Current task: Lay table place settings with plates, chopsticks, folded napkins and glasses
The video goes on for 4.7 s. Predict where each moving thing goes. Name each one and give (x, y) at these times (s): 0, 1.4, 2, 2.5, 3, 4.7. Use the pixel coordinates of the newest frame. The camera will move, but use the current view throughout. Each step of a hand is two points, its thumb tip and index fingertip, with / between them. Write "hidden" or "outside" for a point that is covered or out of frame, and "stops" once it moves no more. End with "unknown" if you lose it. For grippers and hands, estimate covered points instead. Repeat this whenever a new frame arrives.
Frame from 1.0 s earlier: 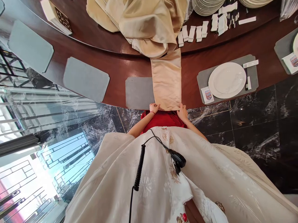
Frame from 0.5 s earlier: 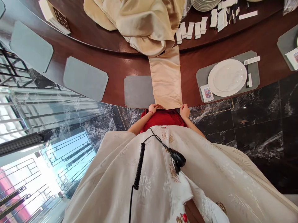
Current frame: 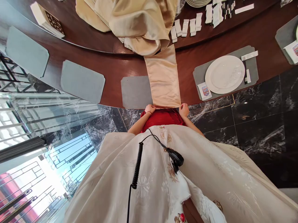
beige satin napkin: (163, 79) (165, 79) (164, 77) (177, 69) (163, 66) (158, 91)
left hand: (155, 108)/(155, 108) (157, 109)/(157, 111) (152, 91)/(151, 93) (117, 36)/(111, 38) (132, 46)/(133, 39) (144, 106)/(143, 106)
right hand: (181, 107)/(181, 106) (183, 107)/(181, 107) (194, 89)/(191, 88) outside/(259, 28) (193, 35)/(202, 25) (164, 111)/(166, 113)

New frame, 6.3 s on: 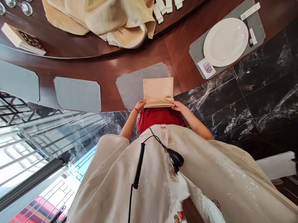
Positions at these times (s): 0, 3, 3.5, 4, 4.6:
beige satin napkin: (158, 92) (174, 99) (166, 91) (176, 87) (173, 93)
left hand: (148, 101)/(147, 102) (167, 93)/(163, 86) (161, 87)/(163, 88) (175, 82)/(170, 83) (177, 88)/(176, 91)
right hand: (167, 101)/(169, 101) (166, 90)/(168, 90) (169, 82)/(167, 87) (179, 87)/(182, 89) (177, 93)/(174, 92)

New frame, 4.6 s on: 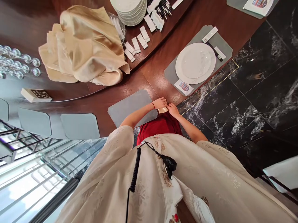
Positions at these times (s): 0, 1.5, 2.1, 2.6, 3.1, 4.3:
beige satin napkin: (163, 109) (169, 109) (178, 110) (205, 67) (200, 60) (196, 65)
left hand: (165, 105)/(165, 107) (165, 110)/(164, 106) (179, 108)/(178, 105) (198, 73)/(195, 69) (185, 67)/(189, 63) (158, 110)/(158, 108)
right hand: (168, 108)/(165, 106) (168, 107)/(169, 107) (172, 101)/(172, 100) (196, 76)/(196, 73) (191, 73)/(191, 72) (161, 101)/(164, 101)

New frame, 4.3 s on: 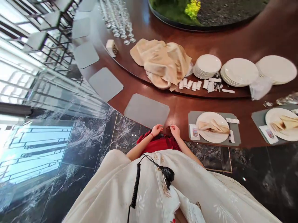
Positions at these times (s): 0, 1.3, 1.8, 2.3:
right hand: (170, 126)/(171, 128) (95, 83)/(96, 84) (101, 76)/(101, 76) (114, 57)/(115, 57)

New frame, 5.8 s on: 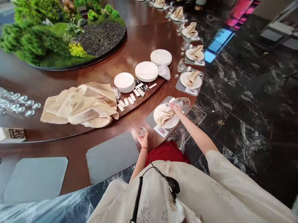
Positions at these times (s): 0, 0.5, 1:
small clear glass: (142, 133) (138, 148) (164, 113)
left hand: (147, 132)/(140, 128) (142, 142)/(134, 147) (169, 113)/(156, 113)

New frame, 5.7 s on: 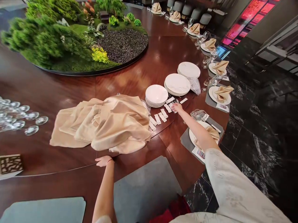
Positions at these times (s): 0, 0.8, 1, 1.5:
large white plate: (177, 82) (172, 92) (171, 96) (161, 157)
right hand: (172, 106)/(171, 107) (177, 101)/(177, 103) (175, 104)/(176, 104) (173, 158)/(174, 156)

